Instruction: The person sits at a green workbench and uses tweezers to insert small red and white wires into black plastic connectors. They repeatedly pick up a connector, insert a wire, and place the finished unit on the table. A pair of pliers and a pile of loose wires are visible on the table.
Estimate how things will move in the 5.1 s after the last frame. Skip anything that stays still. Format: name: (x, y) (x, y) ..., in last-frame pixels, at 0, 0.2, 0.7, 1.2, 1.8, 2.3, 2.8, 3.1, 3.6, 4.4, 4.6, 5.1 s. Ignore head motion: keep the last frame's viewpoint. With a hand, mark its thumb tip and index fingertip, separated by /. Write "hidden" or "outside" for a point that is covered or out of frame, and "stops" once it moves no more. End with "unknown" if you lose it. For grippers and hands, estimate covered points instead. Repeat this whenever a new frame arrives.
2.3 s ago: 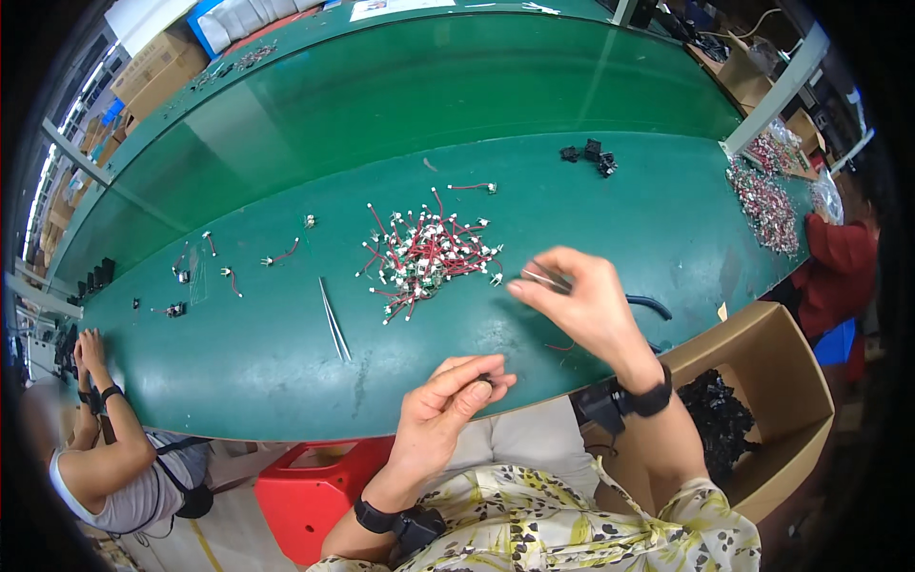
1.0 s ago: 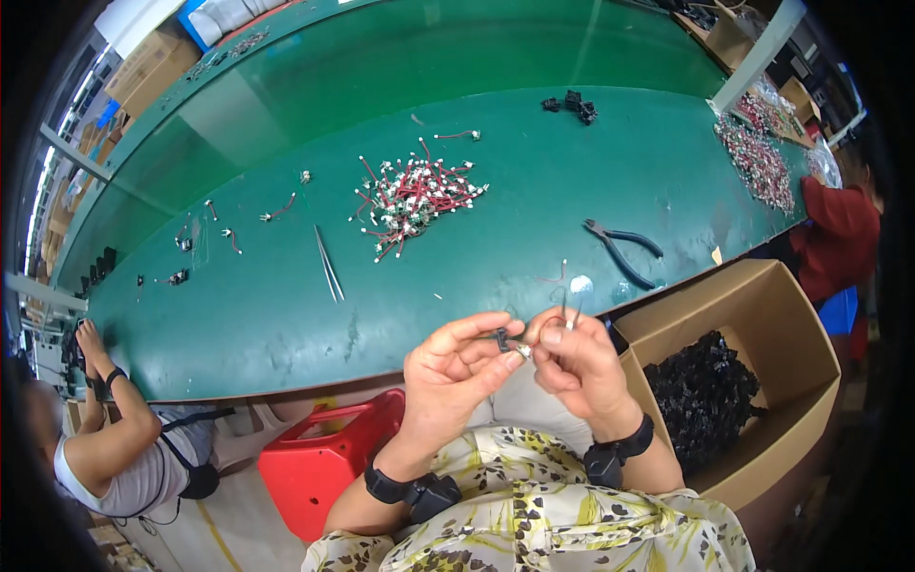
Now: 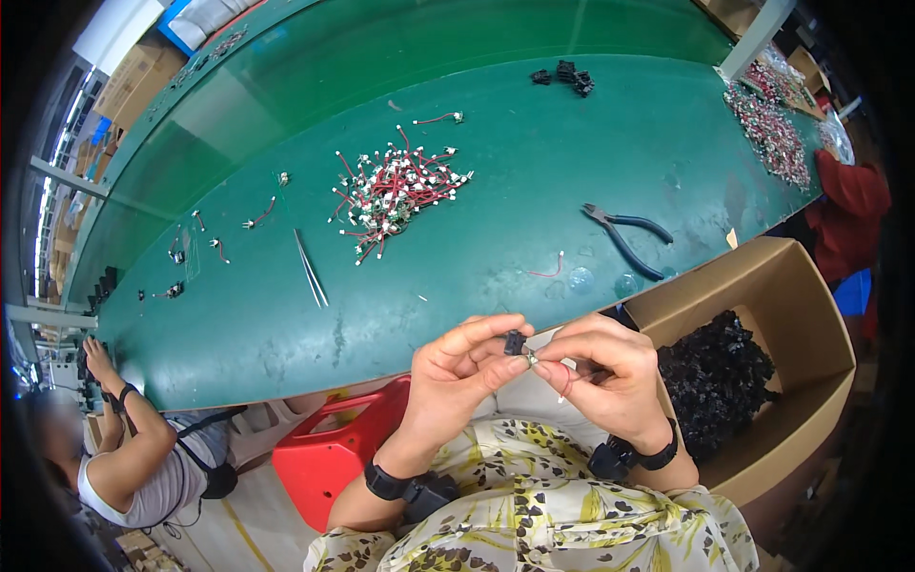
metal tweezers: (589, 373) (594, 395) (573, 401) (574, 379) (571, 386) (569, 377) (577, 366) (549, 362) (536, 361) (538, 355) (549, 350) (594, 90)
black plastic connector: (515, 343) (514, 350) (524, 362) (523, 352) (523, 350) (514, 348) (519, 353) (520, 360) (514, 355) (474, 346) (280, 308) (166, 322)
red wire with white ends: (540, 363) (546, 357) (539, 366) (537, 360) (539, 361) (528, 357) (536, 362) (542, 379) (530, 365) (495, 350) (310, 315) hidden
left hand: (517, 365)/(514, 311) (511, 373)/(520, 320) (515, 384)/(527, 336) (522, 375)/(532, 334) (524, 372)/(529, 326) (513, 365)/(528, 330) (521, 368)/(531, 333) (519, 370)/(523, 328) (519, 367)/(522, 338) (471, 349)/(473, 329) (278, 310)/(276, 288) (247, 284)/(227, 262)
right hand: (548, 374)/(541, 353) (563, 365)/(554, 357) (551, 374)/(544, 363) (556, 362)/(544, 348) (557, 363)/(544, 347) (547, 361)/(538, 340) (540, 367)/(541, 345) (561, 368)/(561, 355) (553, 368)/(549, 350) (546, 370)/(540, 348) (547, 367)/(547, 342) (579, 98)/(601, 81)

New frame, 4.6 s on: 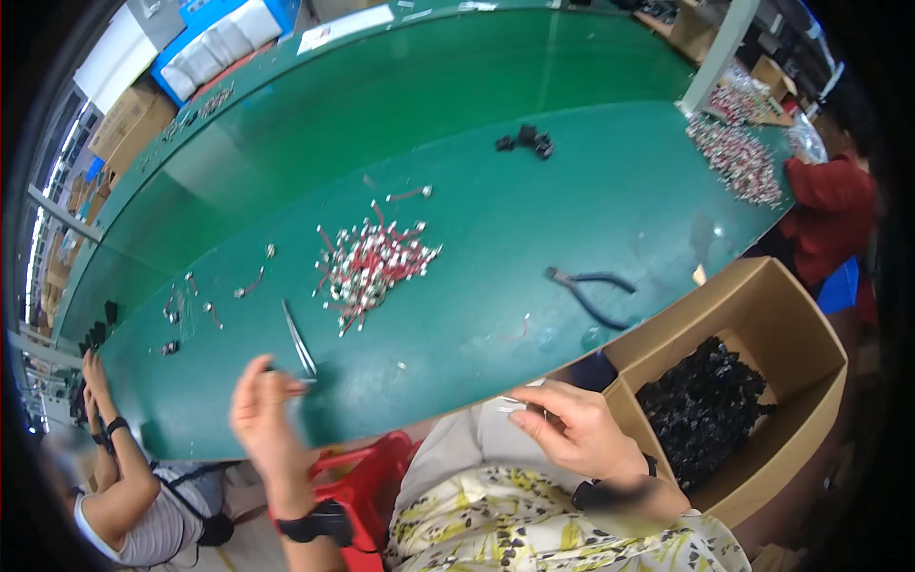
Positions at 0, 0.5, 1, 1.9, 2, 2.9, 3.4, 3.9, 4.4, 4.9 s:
metal tweezers: (518, 405) (553, 149) (531, 324) (522, 405) (520, 408) (434, 179) (479, 332) (539, 380) (537, 394) (525, 443)
black plastic connector: (272, 373) (163, 379) stops
bunch of black plastic connectors: (542, 146) (542, 146) (505, 332) (468, 409) (464, 407) (418, 371) (410, 367) (446, 402) (457, 399) (479, 402)
red wire with white ends: (412, 193) (412, 193) (412, 193) (412, 193) (412, 193) (406, 195) (455, 345) (498, 400) (511, 405) (504, 401)
left hand: (270, 376)/(267, 355) (240, 351)/(221, 331) (512, 359)/(502, 302) (462, 427)/(468, 381) (461, 427)/(464, 380) (423, 387)/(426, 355) (430, 381)/(418, 343) (473, 412)/(449, 375) (476, 415)/(463, 375) (472, 410)/(491, 377)
right hand: (516, 420)/(516, 398) (539, 160)/(560, 139) (511, 342)/(504, 310) (487, 427)/(485, 395) (482, 426)/(481, 391) (431, 190)/(437, 180) (459, 357)/(443, 346) (506, 404)/(498, 392) (507, 410)/(506, 393) (520, 420)/(513, 403)

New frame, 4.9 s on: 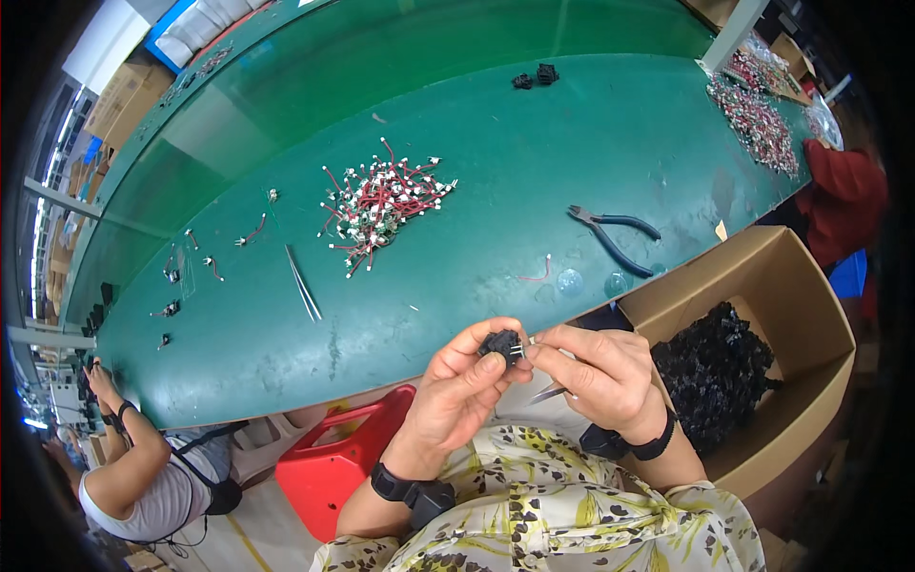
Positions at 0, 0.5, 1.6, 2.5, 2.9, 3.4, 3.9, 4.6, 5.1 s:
metal tweezers: (549, 395) (551, 409) (561, 431) (561, 417) (566, 395) (534, 378) (529, 375) (531, 370) (510, 369)
bunch of black plastic connectors: (500, 347) (502, 360) (512, 388) (494, 399) (483, 392) (478, 384) (483, 383) (465, 384) (459, 394)
red wire with white ends: (528, 346) (529, 362) (540, 398) (533, 442) (528, 421) (528, 388) (525, 376) (512, 373) (400, 362)
black plastic connector: hidden hidden hidden (521, 411) (522, 386) (508, 372) (513, 369) (500, 370) (491, 370)
left hand: (492, 357)/(513, 321) (497, 372)/(514, 332) (525, 405)/(537, 365) (495, 387)/(513, 364) (519, 395)/(527, 356) (512, 389)/(516, 349) (521, 387)/(524, 358) (511, 385)/(500, 349) (506, 381)/(498, 353)
right hand: (543, 369)/(538, 349) (546, 383)/(543, 361) (563, 402)/(545, 395) (552, 410)/(539, 384) (550, 391)/(540, 369) (550, 388)/(548, 366) (560, 386)/(547, 363) (545, 381)/(543, 357) (524, 377)/(521, 360)

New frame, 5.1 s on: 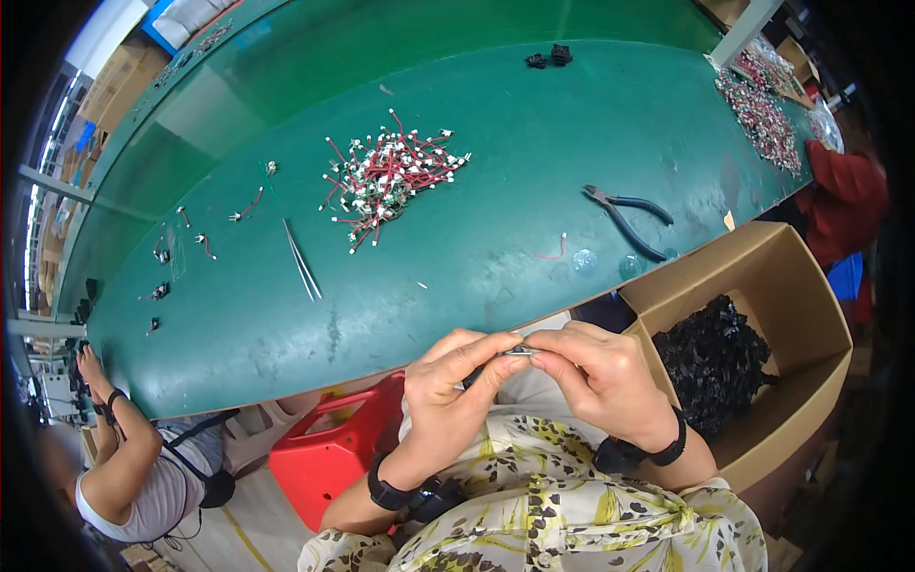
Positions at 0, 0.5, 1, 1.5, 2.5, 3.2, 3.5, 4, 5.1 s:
metal tweezers: (525, 352) (536, 325) (538, 339) (560, 342) (528, 234) (595, 321) (607, 342) (616, 358) (607, 383)
bunch of black plastic connectors: (470, 378) (272, 350) (449, 324) (498, 336) (475, 274) (531, 344) (529, 365) (542, 376) (536, 356)
red wire with white ends: (410, 342) (318, 329) (131, 305) (131, 305) hidden hidden hidden hidden hidden
black plastic connector: (510, 350) (293, 315) (144, 301) (144, 301) hidden hidden hidden hidden hidden
red wire with white ends: hidden hidden hidden hidden (487, 218) (578, 313) (582, 344) (596, 352) (591, 362)
left hand: (520, 364)/(513, 334) (302, 323)/(279, 298) (416, 304)/(456, 270) (491, 349)/(511, 315) (470, 285)/(485, 259) (538, 361)/(548, 329) (536, 385)/(547, 347) (549, 399)/(557, 360) (548, 382)/(546, 334)
right hand: (539, 360)/(536, 342) (531, 337)/(524, 318) (494, 353)/(494, 307) (526, 360)/(513, 317) (502, 254)/(493, 246) (549, 341)/(549, 314) (564, 363)/(563, 341) (576, 369)/(575, 352) (574, 369)/(577, 352)

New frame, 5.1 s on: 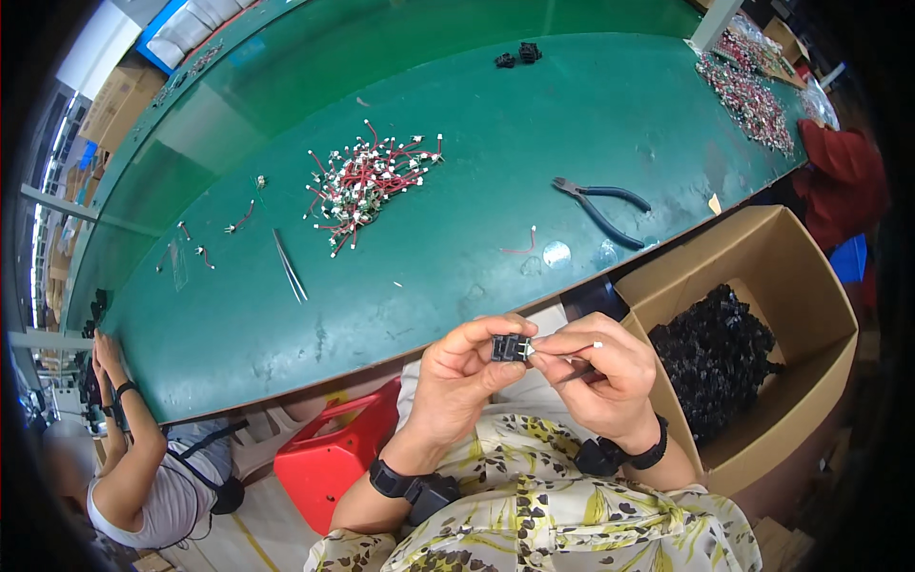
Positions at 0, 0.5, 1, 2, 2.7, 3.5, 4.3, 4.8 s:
metal tweezers: (578, 373) (565, 383) (573, 359) (543, 365) (529, 352) (528, 355) (516, 327) (505, 318)
bunch of black plastic connectors: (506, 347) (505, 351) (497, 355) (476, 370) (472, 360) (472, 376) (468, 337) (466, 307)
red wire with white ends: (560, 352) (555, 359) (550, 349) (541, 384) (542, 354) (539, 354) hidden hidden
black plastic connector: hidden hidden hidden (514, 357) (505, 340) (509, 351) (145, 340) (145, 340)
left hand: (519, 374)/(515, 325) (520, 378)/(522, 331) (508, 379)/(515, 325) (518, 377)/(521, 338) (513, 358)/(515, 328) (515, 366)/(513, 344) (257, 341)/(259, 302) (447, 301)/(478, 264)
right hand: (544, 360)/(544, 342) (553, 362)/(544, 347) (526, 375)/(522, 332) (566, 376)/(563, 353) (539, 365)/(531, 354) (540, 362)/(536, 349) (495, 341)/(494, 316) (488, 331)/(472, 276)

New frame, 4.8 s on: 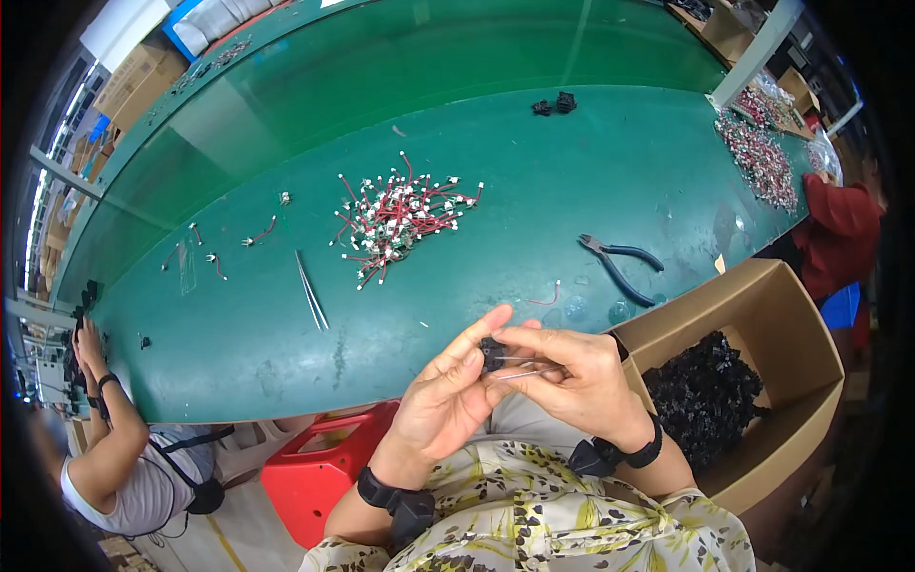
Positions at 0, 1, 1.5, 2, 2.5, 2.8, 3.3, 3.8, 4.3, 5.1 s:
metal tweezers: (529, 368) (497, 194) (547, 265) (570, 355) (596, 410) (598, 395) (597, 402) (579, 386) (575, 400) (543, 391)
bunch of black plastic connectors: (492, 353) (456, 330) (437, 299) (481, 351) (512, 380) (522, 385) (522, 385) (514, 370) (509, 396) (499, 390)
red wire with white ends: (466, 196) (466, 205) (497, 293) (525, 364) (583, 401) (583, 391) (574, 390) (588, 400) (572, 410) (564, 404)
black plastic connector: hidden hidden hidden hidden hidden hidden hidden (553, 383) (545, 391) (525, 382)
left hand: (477, 348)/(504, 311) (451, 340)/(457, 290) (450, 315)/(436, 275) (496, 370)/(478, 327) (513, 401)/(516, 353) (528, 410)/(526, 359) (526, 416)/(534, 364) (523, 380)/(538, 348) (528, 398)/(542, 373) (528, 397)/(533, 369)
right hand: (511, 377)/(503, 327) (484, 203)/(493, 195) (515, 281)/(526, 282) (530, 368)/(528, 359) (553, 404)/(564, 385) (554, 399)/(562, 381) (549, 399)/(557, 381) (573, 394)/(561, 357) (572, 409)/(561, 366) (574, 402)/(560, 377)

